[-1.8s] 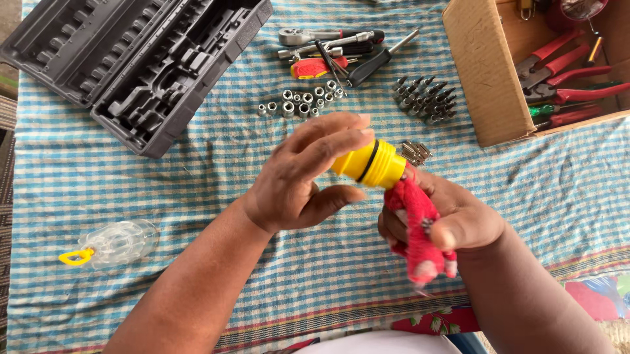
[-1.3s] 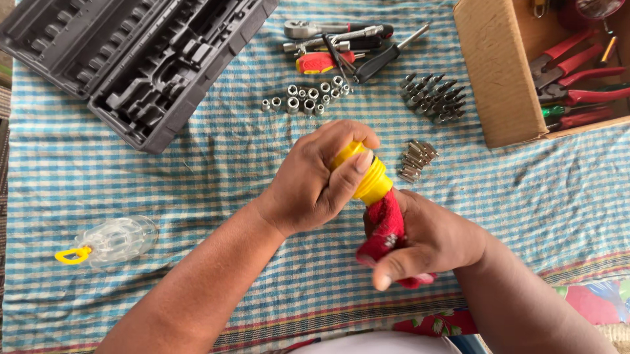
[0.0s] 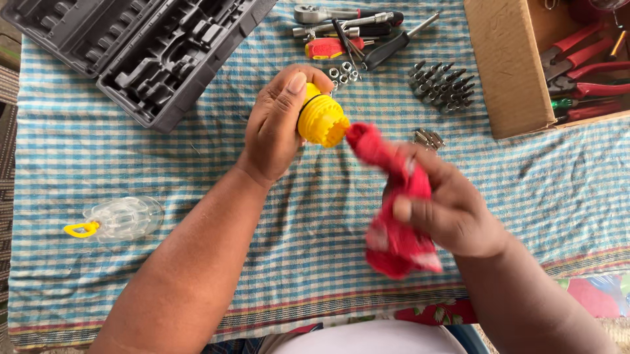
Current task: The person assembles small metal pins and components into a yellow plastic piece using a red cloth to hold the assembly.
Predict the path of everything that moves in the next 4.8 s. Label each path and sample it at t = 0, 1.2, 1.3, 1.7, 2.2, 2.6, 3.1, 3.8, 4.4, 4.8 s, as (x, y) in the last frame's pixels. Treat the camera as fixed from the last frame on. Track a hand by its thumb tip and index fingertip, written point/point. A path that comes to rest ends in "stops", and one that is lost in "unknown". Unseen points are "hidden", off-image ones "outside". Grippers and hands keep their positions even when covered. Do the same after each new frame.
yellow plastic bit holder: (321, 117) (344, 134) (324, 103) (361, 120) (377, 143) (369, 158) (363, 121) (353, 106) (358, 125) (377, 138)
red patterned cloth: (399, 208) (372, 202) (388, 196) (397, 180) (395, 185) (394, 197) (398, 176) (380, 161) (374, 166) (399, 166)
left hand: (297, 78)/(326, 88) (337, 104)/(349, 106) (301, 77)/(326, 82) (368, 139)/(350, 104) (387, 169)/(374, 122) (375, 177)/(364, 156) (358, 132)/(363, 80) (373, 138)/(360, 86) (373, 146)/(369, 99) (390, 169)/(386, 116)
right hand: (400, 231)/(368, 165) (357, 201)/(367, 173) (372, 182)/(374, 154) (432, 137)/(385, 116) (401, 154)/(378, 125) (400, 179)/(384, 138) (414, 149)/(403, 119) (365, 182)/(382, 113) (350, 201)/(399, 108) (369, 176)/(395, 114)

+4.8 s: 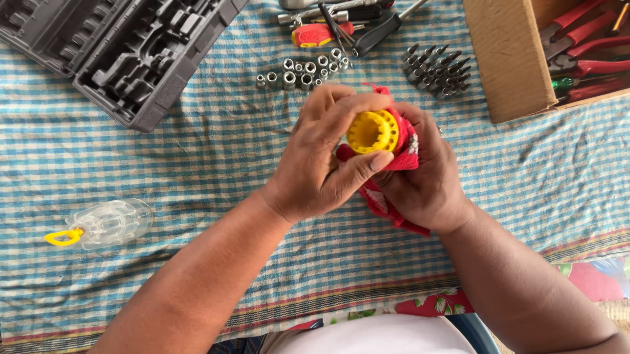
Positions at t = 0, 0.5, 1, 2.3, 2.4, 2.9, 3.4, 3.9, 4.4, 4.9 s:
yellow plastic bit holder: (372, 133) (370, 133) (365, 130) (351, 124) (348, 124) (334, 124) (348, 128) (354, 130) (363, 125) (367, 127)
red patterned cloth: (396, 160) (404, 161) (398, 155) (377, 180) (390, 176) (402, 163) (415, 164) (391, 170) (402, 162) (401, 160)
left hand: (386, 165)/(381, 110) (373, 157)/(370, 109) (370, 148)/(364, 108) (309, 87)/(353, 104) (306, 85)/(351, 100) (289, 79)/(343, 99) (308, 88)/(349, 105) (329, 96)/(355, 115) (340, 108)/(359, 108) (347, 116)/(363, 104)
right hand: (366, 172)/(390, 106) (371, 171)/(402, 123) (362, 163)/(392, 117) (368, 195)/(372, 135) (373, 185)/(393, 135) (397, 144)/(410, 130) (424, 142)/(445, 132) (367, 181)/(382, 131) (383, 160)/(390, 119) (403, 134)/(424, 119)

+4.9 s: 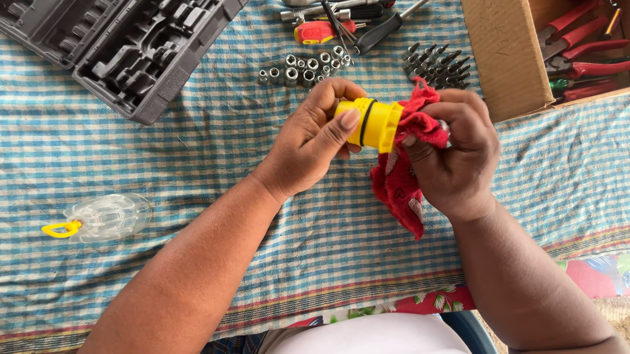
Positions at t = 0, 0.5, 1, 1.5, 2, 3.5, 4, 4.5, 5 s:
yellow plastic bit holder: (370, 124) (338, 161) (346, 164) (340, 175) (334, 152) (367, 144) (361, 143) (351, 134) (362, 142)
red patterned cloth: (404, 157) (408, 158) (400, 164) (390, 160) (394, 163) (407, 182) (400, 185) (396, 179) (403, 168)
left hand: (350, 112)/(366, 101) (346, 121)/(354, 115) (369, 144)/(370, 144) (366, 167)/(363, 161) (353, 134)/(345, 134) (383, 149)/(382, 125) (384, 161)/(377, 128) (362, 132)/(370, 116) (384, 175)/(382, 126)
right hand: (406, 131)/(427, 117) (442, 121)/(428, 112) (402, 137)/(425, 101) (382, 166)/(387, 131) (399, 144)/(422, 133) (400, 144)/(411, 134) (400, 139)/(403, 132) (382, 162)/(390, 135) (409, 142)/(426, 125)

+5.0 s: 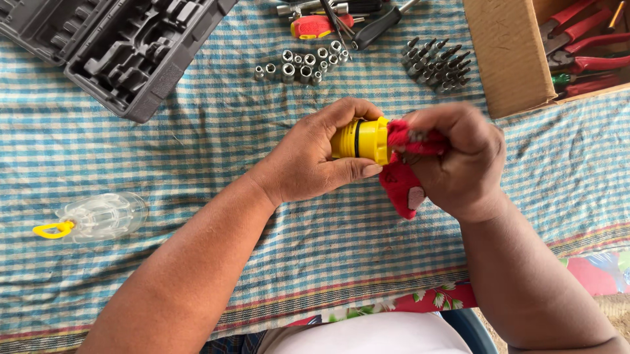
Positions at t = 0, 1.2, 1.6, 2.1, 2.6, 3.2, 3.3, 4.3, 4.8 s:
yellow plastic bit holder: (361, 140) (355, 136) (382, 152) (372, 127) (360, 141) (358, 141) (360, 138) (364, 140) (367, 137)
red patterned cloth: (404, 165) (399, 175) (422, 193) (398, 172) (389, 170) (384, 162) (388, 159) (393, 180) (387, 206)
left hand: (384, 173)/(382, 123) (380, 168)/(364, 122) (383, 166)/(394, 150) (365, 146)/(380, 100) (357, 166)/(371, 116) (357, 164)/(365, 114) (356, 165)/(365, 113) (367, 132)/(370, 113) (370, 135)/(372, 124)
right hand: (409, 139)/(426, 122) (398, 142)/(389, 121) (397, 150)/(389, 159) (393, 131)/(399, 114) (384, 150)/(376, 138) (378, 166)/(375, 146) (381, 155)/(377, 139) (393, 137)/(405, 151) (382, 171)/(378, 182)

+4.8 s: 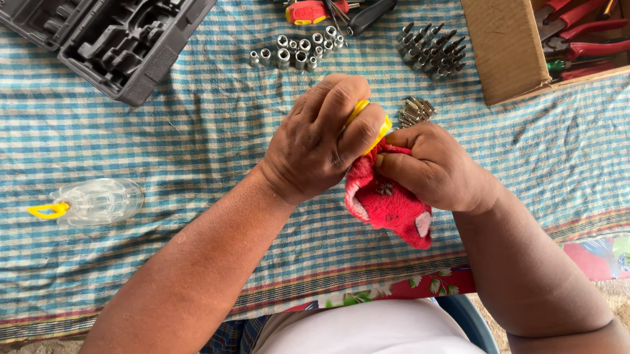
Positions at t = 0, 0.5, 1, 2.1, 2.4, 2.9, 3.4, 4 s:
yellow plastic bit holder: (367, 126) (321, 83) (339, 96) (302, 76) (301, 82) (313, 86) (328, 93) (339, 107)
red patterned cloth: (388, 197) (386, 236) (371, 220) (345, 186) (345, 191) (382, 165) (402, 151) (386, 148)
left hand: (370, 124)/(373, 112) (332, 90)/(322, 48) (353, 111)/(344, 66) (272, 40)/(322, 47) (268, 40)/(325, 60) (280, 44)/(326, 56) (321, 71)/(329, 68) (359, 111)/(331, 89)
right hand: (382, 161)/(378, 172) (394, 221)/(403, 218) (389, 226)/(371, 199) (350, 219)/(341, 159) (359, 210)/(348, 180) (392, 164)/(401, 153) (407, 122)/(428, 90) (366, 134)/(390, 122)

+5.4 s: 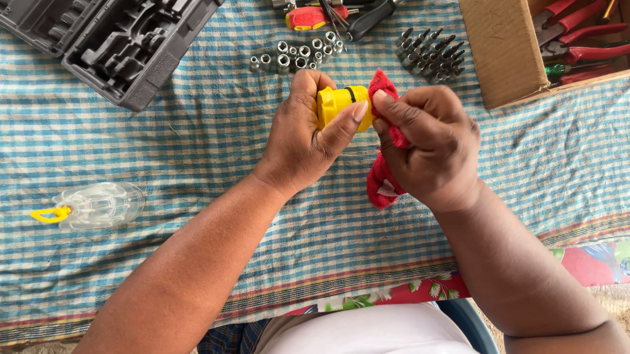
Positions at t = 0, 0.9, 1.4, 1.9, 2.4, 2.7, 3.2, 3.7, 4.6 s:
yellow plastic bit holder: (344, 108) (361, 114) (369, 120) (368, 123) (355, 107) (347, 99) (326, 77) (315, 80) (331, 106)
red patterned cloth: (387, 148) (392, 152) (391, 162) (388, 164) (426, 137) (393, 151) (369, 256) (463, 202) (461, 195)
left hand: (360, 107)/(337, 93) (376, 139)/(352, 88) (379, 146)/(364, 93) (374, 141)/(365, 97) (373, 131)/(350, 83) (363, 121)/(337, 79) (344, 95)/(317, 59) (332, 99)/(314, 57) (342, 126)/(334, 67)
right hand: (373, 121)/(377, 96) (407, 103)/(407, 88) (385, 128)/(389, 92) (377, 138)/(388, 94) (473, 74)/(445, 84) (405, 113)/(409, 106) (370, 285)/(357, 263) (460, 193)/(471, 180) (418, 111)/(420, 105)

